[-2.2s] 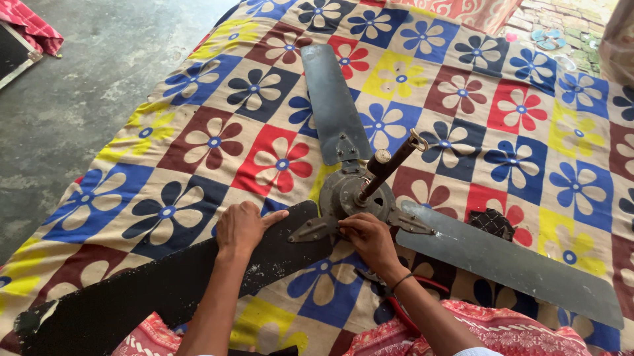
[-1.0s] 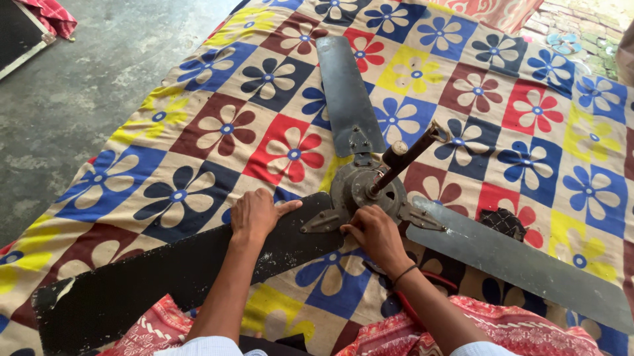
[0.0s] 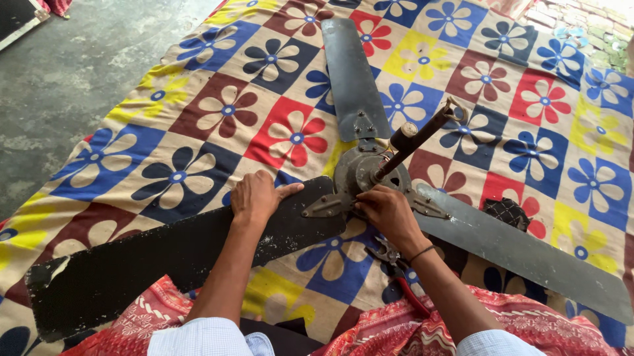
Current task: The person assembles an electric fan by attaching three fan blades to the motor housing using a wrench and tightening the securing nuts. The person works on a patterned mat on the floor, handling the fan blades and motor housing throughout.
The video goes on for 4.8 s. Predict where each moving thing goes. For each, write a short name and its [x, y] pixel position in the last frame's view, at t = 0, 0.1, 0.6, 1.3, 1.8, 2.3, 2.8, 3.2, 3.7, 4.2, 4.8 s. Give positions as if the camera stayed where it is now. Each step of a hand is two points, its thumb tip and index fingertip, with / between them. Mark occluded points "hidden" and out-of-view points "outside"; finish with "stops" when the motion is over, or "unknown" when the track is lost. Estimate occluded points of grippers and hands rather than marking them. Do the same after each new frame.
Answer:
black fan blade with chipped paint: [181, 253] [181, 253] [183, 255] [186, 254] [183, 251] [182, 254] [188, 259] [196, 259] [205, 259] stops
right hand: [358, 205]/[357, 196] [358, 205]/[357, 196] [359, 207]/[353, 201] [352, 207]/[353, 194] stops

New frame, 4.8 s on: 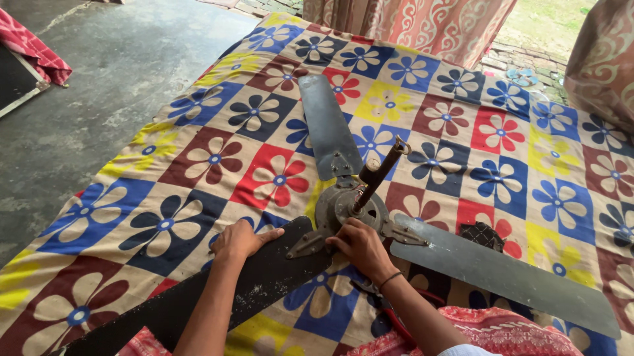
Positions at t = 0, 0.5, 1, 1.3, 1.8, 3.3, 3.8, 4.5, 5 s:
black fan blade with chipped paint: [190, 302] [177, 296] [200, 290] [198, 294] [197, 287] [156, 270] [161, 281] [170, 281] [170, 284]
left hand: [286, 234]/[252, 240] [287, 230]/[252, 233] [285, 231]/[250, 233] [286, 225]/[270, 245] [287, 253]/[297, 272] [295, 252]/[289, 248] [293, 256]/[288, 254] [295, 257]/[298, 263] [293, 258]/[291, 260]
right hand: [330, 240]/[340, 239] [333, 238]/[337, 237] [383, 223]/[395, 213] [378, 224]/[392, 213] [375, 261]/[391, 211] [341, 239]/[332, 233] [334, 239]/[338, 234] [344, 235]/[337, 232] [341, 231]/[336, 224]

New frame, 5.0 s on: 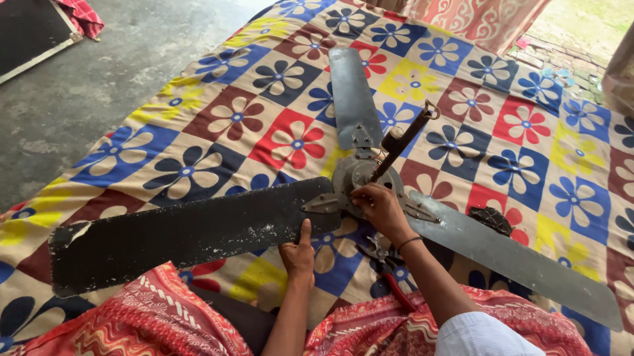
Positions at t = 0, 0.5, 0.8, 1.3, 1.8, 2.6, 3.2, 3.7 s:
black fan blade with chipped paint: [193, 230] [198, 231] [197, 234] [199, 236] [199, 237] [202, 236] stops
right hand: [357, 200]/[353, 193] [356, 203]/[351, 196] [349, 209]/[343, 204] [354, 207]/[349, 198] [352, 206]/[348, 199] [347, 207]/[349, 204] [351, 206]/[360, 207] [352, 209]/[352, 203]

